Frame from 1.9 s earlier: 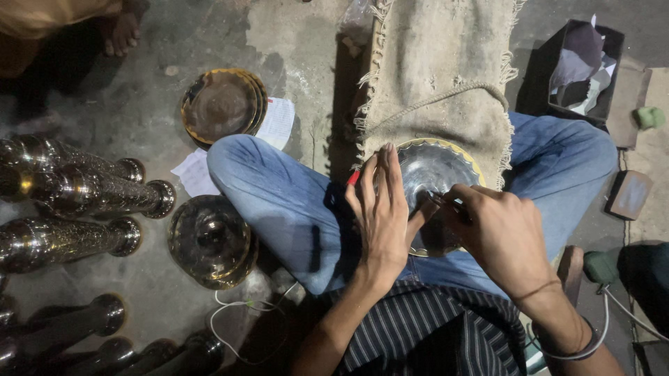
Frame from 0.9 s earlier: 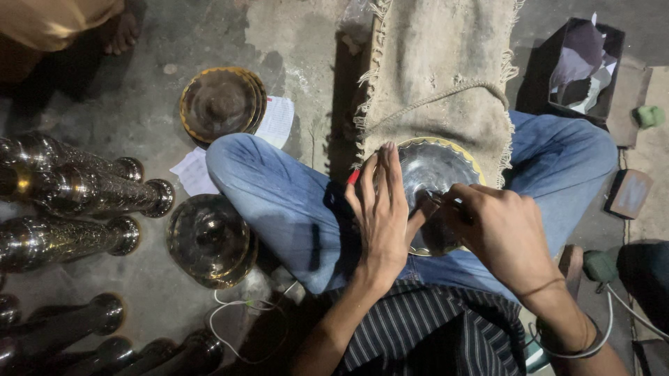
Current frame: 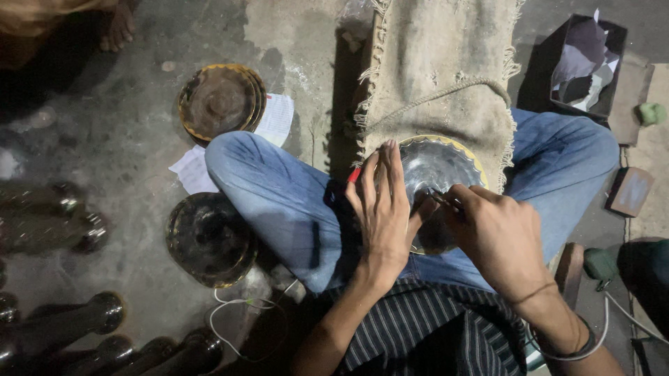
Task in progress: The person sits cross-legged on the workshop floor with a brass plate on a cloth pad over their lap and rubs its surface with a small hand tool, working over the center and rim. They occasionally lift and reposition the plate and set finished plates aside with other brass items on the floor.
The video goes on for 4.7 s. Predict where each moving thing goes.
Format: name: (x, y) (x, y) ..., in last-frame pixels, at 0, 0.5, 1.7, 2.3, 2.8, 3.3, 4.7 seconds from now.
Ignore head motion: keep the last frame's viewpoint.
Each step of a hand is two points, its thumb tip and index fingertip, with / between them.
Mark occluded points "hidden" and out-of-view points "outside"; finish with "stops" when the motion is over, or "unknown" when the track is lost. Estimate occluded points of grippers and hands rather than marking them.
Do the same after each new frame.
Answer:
small dark metal hand tool: (447, 202) (448, 201) (447, 201) (447, 199) (443, 174) (443, 186) (445, 182)
left hand: (435, 202)/(390, 145) (432, 206)/(390, 145) (432, 206)/(392, 145) (428, 208)/(392, 145) (408, 180)/(386, 132) (379, 175)/(371, 172) (375, 195)/(365, 196)
right hand: (443, 216)/(457, 205) (448, 220)/(457, 205) (448, 216)/(455, 202) (445, 216)/(446, 192) (460, 181)/(464, 172) (459, 199)/(457, 171) (454, 202)/(441, 173)

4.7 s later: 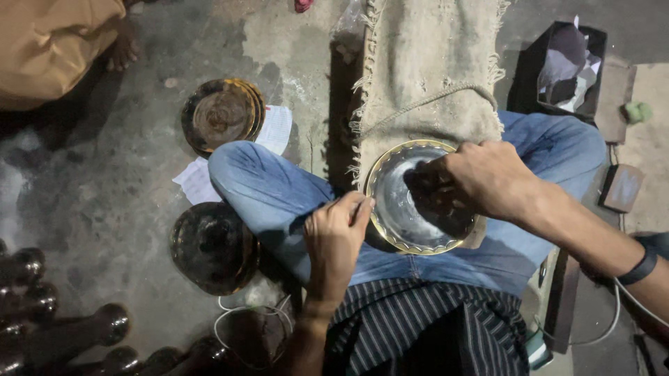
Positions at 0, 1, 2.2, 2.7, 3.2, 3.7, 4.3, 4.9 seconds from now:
dark round plate with brass rim: (422, 196) (420, 195) (423, 194) (210, 241) (217, 246) stops
dark round plate with brass rim: (221, 117) (221, 117) (221, 117) (221, 117) (221, 117) (221, 117) (129, 177) (436, 193)
small dark metal hand tool: (439, 182) (438, 182) (502, 158) (530, 157) (523, 158) (522, 158) (543, 172) (526, 188)
left hand: (373, 196)/(364, 197) (399, 144)/(393, 145) (371, 192)/(366, 187) (156, 216)/(163, 211) (192, 208)/(181, 205) (203, 123)/(193, 133) (103, 209)/(89, 204) (399, 157)/(395, 141)
right hand: (449, 200)/(435, 174) (442, 202)/(432, 177) (490, 171)/(488, 157) (537, 154)/(530, 149) (532, 152)/(525, 148) (531, 153)/(526, 148) (553, 166)/(547, 159) (507, 199)/(514, 173)

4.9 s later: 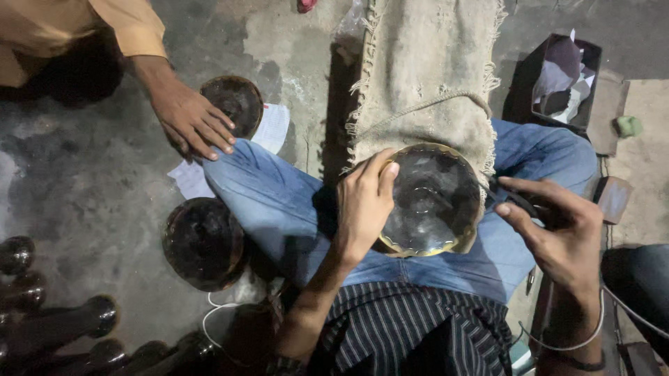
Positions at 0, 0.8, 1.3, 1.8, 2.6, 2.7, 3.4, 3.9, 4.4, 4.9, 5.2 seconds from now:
small dark metal hand tool: (516, 200) (453, 209) (448, 207) (447, 206) (444, 208) (444, 208) (443, 209) (441, 208) (444, 189) stops
left hand: (392, 163)/(388, 146) (429, 213)/(396, 154) (427, 212)/(384, 149) (425, 211)/(384, 150) (424, 213)/(384, 151) (424, 213)/(384, 151) (426, 211)/(385, 150) (424, 212)/(385, 150) (406, 168)/(397, 135) (375, 186)/(364, 184) (404, 155)/(393, 152)
right hand: (497, 209)/(505, 184) (453, 219)/(456, 202) (448, 219)/(448, 201) (446, 220)/(447, 205) (444, 222)/(448, 209) (445, 223)/(449, 209) (440, 222)/(448, 210) (440, 222)/(447, 209) (453, 203)/(431, 178) (443, 205)/(429, 181) (444, 204)/(437, 185)

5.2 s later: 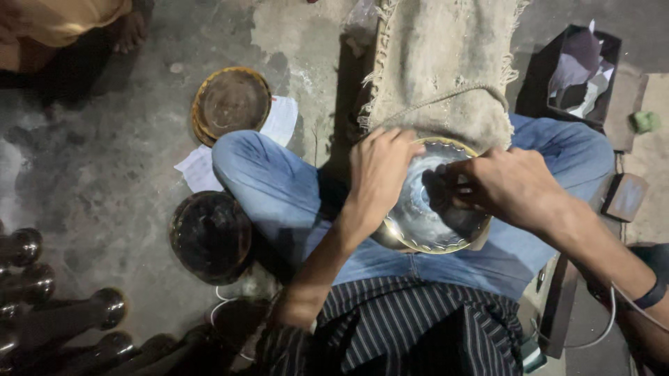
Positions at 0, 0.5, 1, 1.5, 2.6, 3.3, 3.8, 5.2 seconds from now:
small dark metal hand tool: (456, 183) (455, 185) (456, 184) (463, 177) (463, 207) (456, 205) (454, 204) (445, 185)
left hand: (418, 148)/(407, 145) (398, 171)/(386, 166) (393, 160)/(386, 159) (401, 162)/(391, 144) (439, 210)/(404, 149) (438, 209)/(393, 147) (437, 209)/(394, 148) (404, 166)/(400, 141)
right hand: (458, 197)/(451, 178) (457, 201)/(459, 187) (449, 200)/(440, 176) (470, 186)/(461, 166) (463, 221)/(463, 194) (462, 226)/(454, 196) (452, 222)/(458, 204) (460, 184)/(465, 180)

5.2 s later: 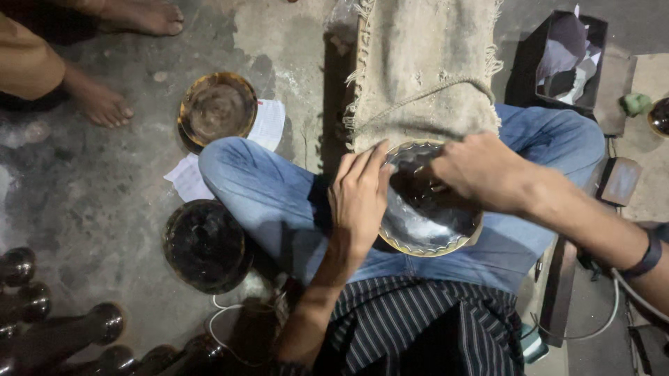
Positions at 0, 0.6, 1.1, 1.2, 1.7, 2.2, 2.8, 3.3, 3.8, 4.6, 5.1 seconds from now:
dark round plate with brass rim: (425, 198) (427, 198) (426, 198) (427, 198) (425, 213) (419, 188) stops
small dark metal hand tool: (435, 182) (433, 175) (428, 172) (432, 175) (437, 201) (483, 204) (447, 191) (441, 191) (442, 193) (428, 177) (427, 176)
left hand: (391, 165)/(385, 139) (400, 152)/(397, 135) (399, 148)/(397, 140) (398, 149)/(395, 142) (376, 192)/(369, 190) (389, 143)/(380, 136) (429, 202)/(380, 143) (424, 198)/(371, 142) (424, 200)/(373, 142) (412, 198)/(376, 140) (380, 147)/(379, 137)
right hand: (450, 180)/(455, 175) (442, 191)/(436, 172) (443, 176)/(443, 170) (448, 179)/(449, 169) (456, 210)/(439, 196) (474, 217)/(481, 195) (451, 203)/(448, 186) (445, 203)/(437, 185) (442, 204)/(437, 187) (454, 195)/(447, 182) (451, 178)/(451, 162)

